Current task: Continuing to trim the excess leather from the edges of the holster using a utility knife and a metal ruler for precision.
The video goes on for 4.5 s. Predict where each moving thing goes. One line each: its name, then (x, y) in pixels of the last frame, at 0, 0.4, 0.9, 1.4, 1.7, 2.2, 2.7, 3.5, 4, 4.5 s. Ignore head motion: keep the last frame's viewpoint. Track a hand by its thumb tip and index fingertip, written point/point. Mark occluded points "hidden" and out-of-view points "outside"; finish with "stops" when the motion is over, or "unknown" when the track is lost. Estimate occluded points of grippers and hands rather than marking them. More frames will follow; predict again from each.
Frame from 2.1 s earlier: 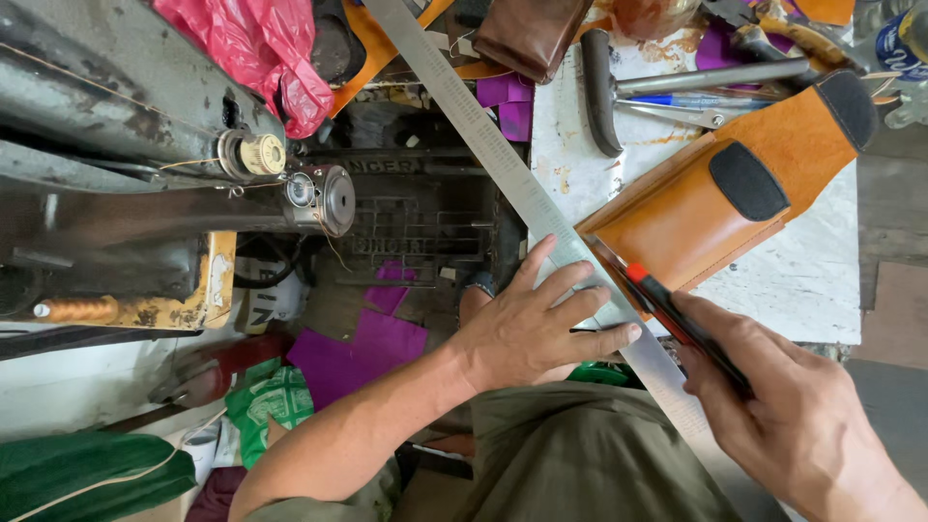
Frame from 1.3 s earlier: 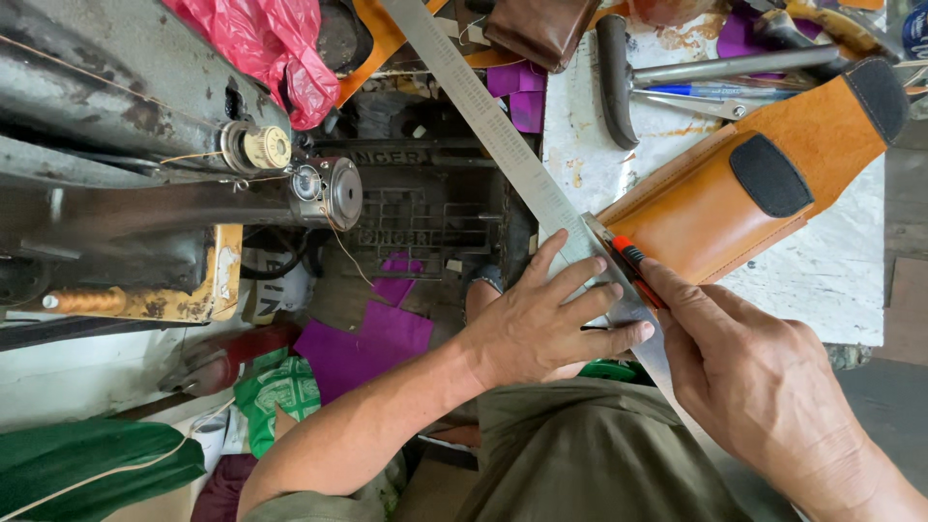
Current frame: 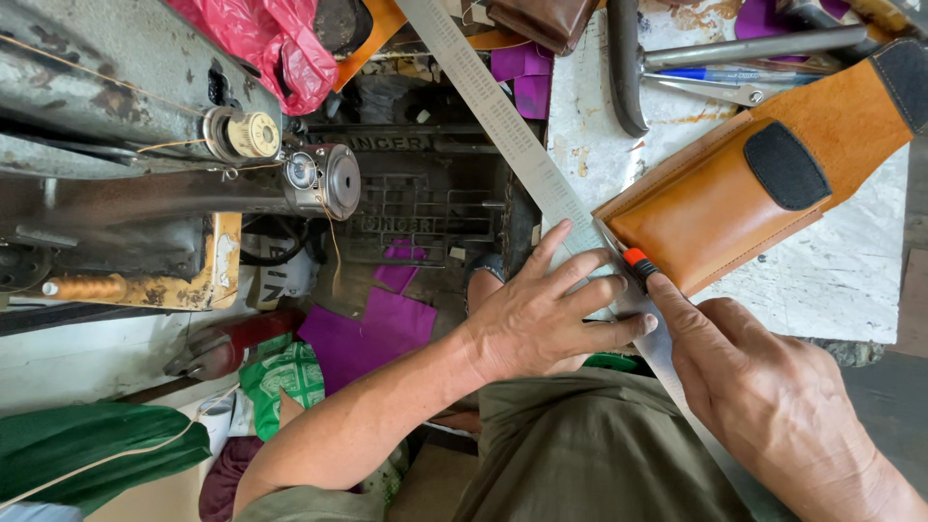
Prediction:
black and orange utility knife: (650, 276) (662, 292) (676, 317) (697, 342) (704, 353) (719, 371) (724, 380) (661, 289) (637, 257) (640, 267)
right hand: (675, 339)/(659, 277) (692, 359)/(671, 293) (710, 383)/(684, 317) (743, 407)/(712, 343) (750, 421)/(719, 358) (770, 430)/(733, 373) (769, 444)/(736, 386) (689, 352)/(675, 291) (666, 319)/(650, 254) (667, 337)/(650, 272)

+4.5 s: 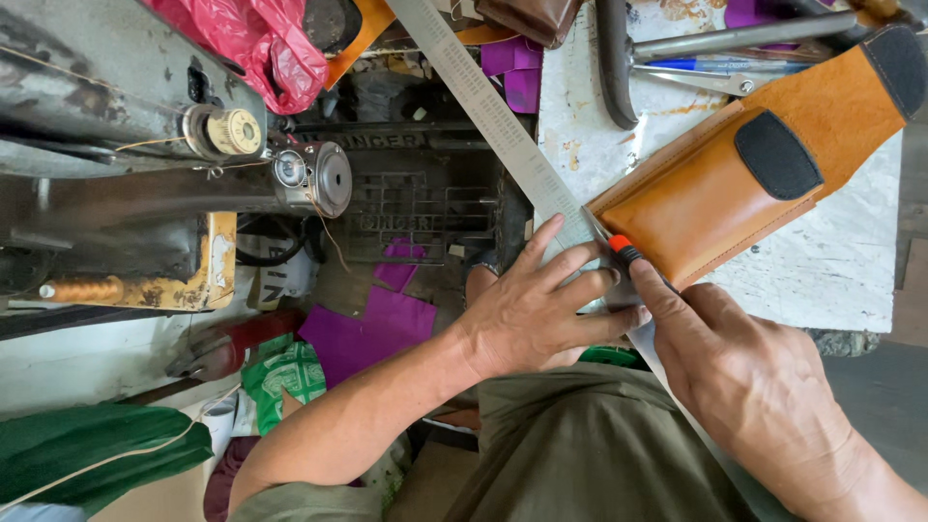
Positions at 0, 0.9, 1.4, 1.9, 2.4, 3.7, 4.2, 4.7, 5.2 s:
black and orange utility knife: (632, 260) (658, 295) (679, 325) (692, 345) (705, 361) (714, 382) (745, 383) (641, 272) (620, 249)
left hand: (594, 319)/(639, 314) (604, 319)/(643, 312) (603, 318)/(643, 312) (599, 312)/(638, 312) (601, 311)/(640, 312) (598, 318)/(649, 310) (619, 331)/(656, 315) (600, 324)/(640, 314) (584, 329)/(632, 315)
right hand: (661, 329)/(642, 265) (688, 361)/(663, 299) (719, 386)/(693, 332) (732, 400)/(704, 347) (746, 420)/(720, 368) (756, 434)/(736, 383) (787, 419)/(764, 376) (663, 331)/(653, 272) (643, 307)/(632, 251)

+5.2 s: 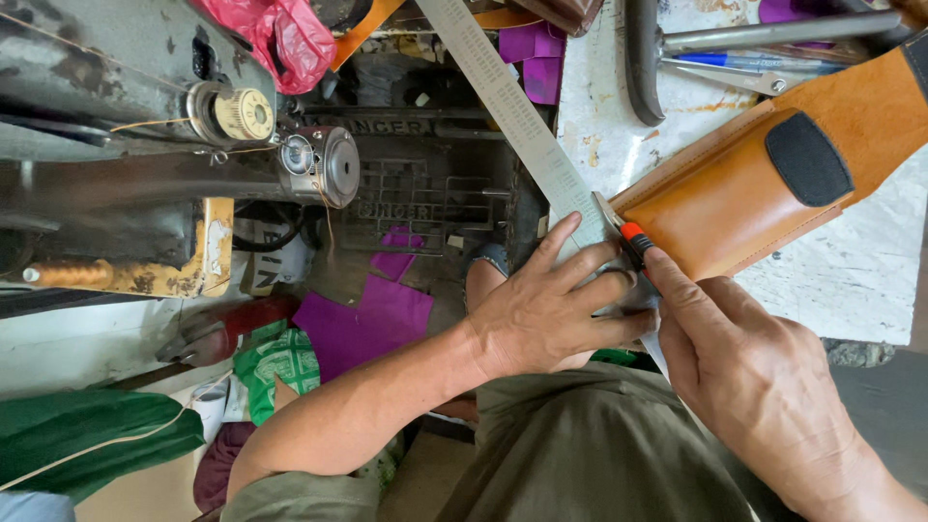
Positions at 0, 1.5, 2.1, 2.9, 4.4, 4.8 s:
black and orange utility knife: (644, 251) (692, 327) (712, 353) (732, 387) (656, 264) (650, 260)
left hand: (598, 330)/(652, 319) (611, 319)/(660, 315) (617, 315)/(663, 314) (599, 325)/(663, 314) (601, 327)/(659, 317) (606, 318)/(658, 317)
right hand: (665, 311)/(657, 253) (729, 384)/(707, 327) (755, 411)/(731, 361) (777, 431)/(751, 388) (682, 318)/(669, 261) (673, 317)/(664, 260)

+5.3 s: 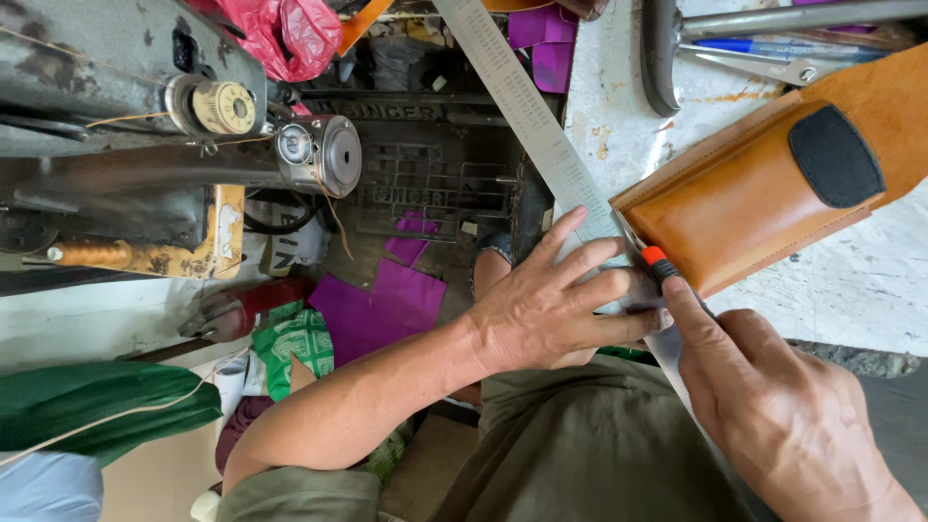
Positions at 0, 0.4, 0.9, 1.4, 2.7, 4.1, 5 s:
black and orange utility knife: (667, 274) (683, 306) (717, 354) (734, 378) (673, 275) (685, 296) (729, 366)
left hand: (604, 321)/(663, 316) (613, 322)/(669, 318) (623, 316)/(667, 314) (617, 326)/(667, 317) (605, 320)/(662, 317) (592, 333)/(658, 318) (610, 312)/(665, 316)
right hand: (688, 340)/(676, 280) (713, 370)/(692, 310) (753, 419)/(734, 357) (773, 435)/(754, 383) (695, 325)/(688, 271) (710, 358)/(693, 293) (765, 430)/(747, 371)

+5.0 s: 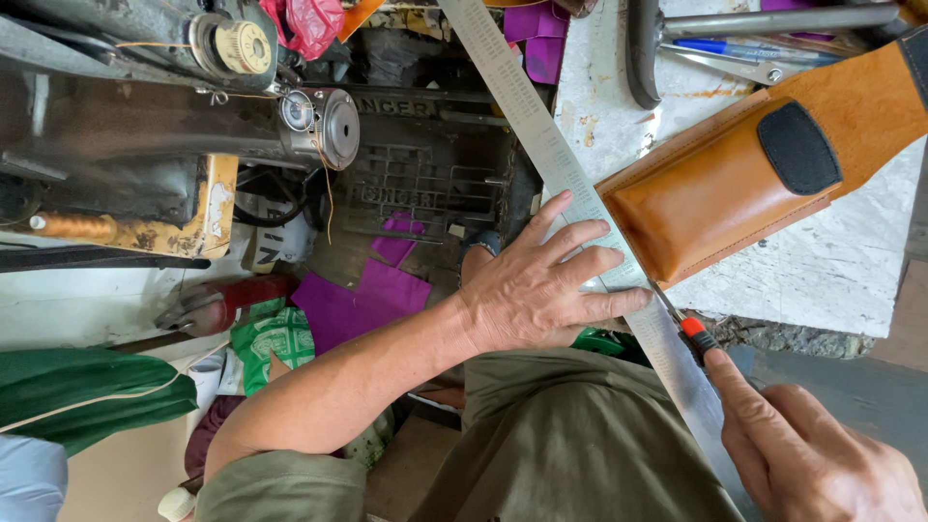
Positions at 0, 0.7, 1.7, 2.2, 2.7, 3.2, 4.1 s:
black and orange utility knife: (705, 347) (723, 368) (680, 110) (693, 120) stops
tan leather holster with black patches: (763, 162) (763, 162) (743, 173) (744, 168) (739, 191) (728, 198) (737, 239)
left hand: (595, 292)/(646, 294) (580, 320)/(650, 293) (587, 333)/(645, 298) (627, 343)/(622, 287) (618, 338)/(614, 278) (632, 352)/(609, 290) (631, 313)/(596, 277)
right hand: (737, 407)/(721, 349) (748, 426)/(740, 375) (696, 130)/(682, 101) (701, 268)/(692, 159) (701, 268)/(692, 153) (703, 279)/(697, 162) (719, 314)/(738, 200)

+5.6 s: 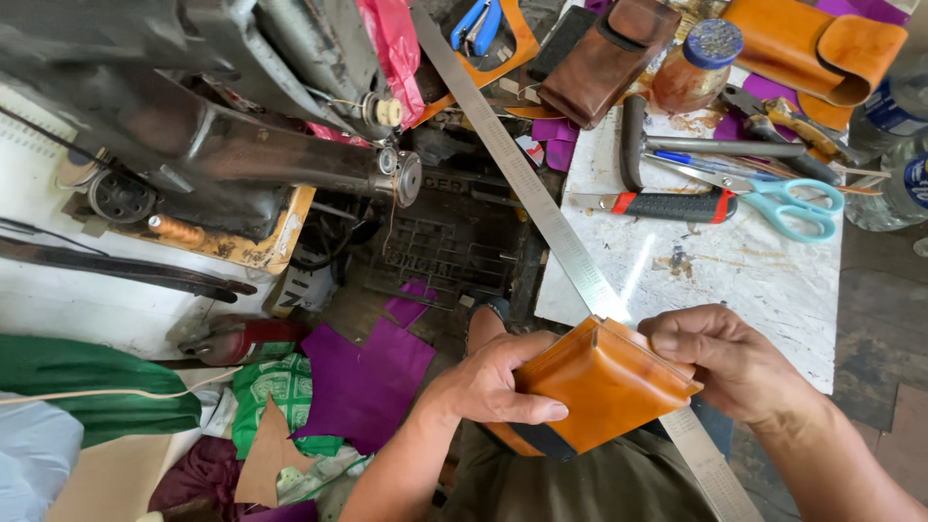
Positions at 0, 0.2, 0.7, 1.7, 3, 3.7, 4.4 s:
tan leather holster with black patches: (580, 391) (579, 390) (588, 403) (567, 377) (572, 352) (586, 361) (591, 360)
light blue scissors: (745, 186) (745, 186) (745, 186) (754, 184) (770, 385) (731, 399) (733, 403)
left hand: (562, 410)/(551, 380) (557, 402)/(567, 368) (566, 418)/(554, 387) (556, 390)/(575, 332) (558, 362)/(589, 313) (577, 373)/(607, 328) (583, 370)/(618, 326)
right hand: (656, 342)/(695, 373) (653, 341)/(680, 372) (628, 329)/(634, 353) (793, 211)/(791, 207) (800, 472)/(726, 415) (762, 490)/(708, 410) (758, 489)/(708, 420)

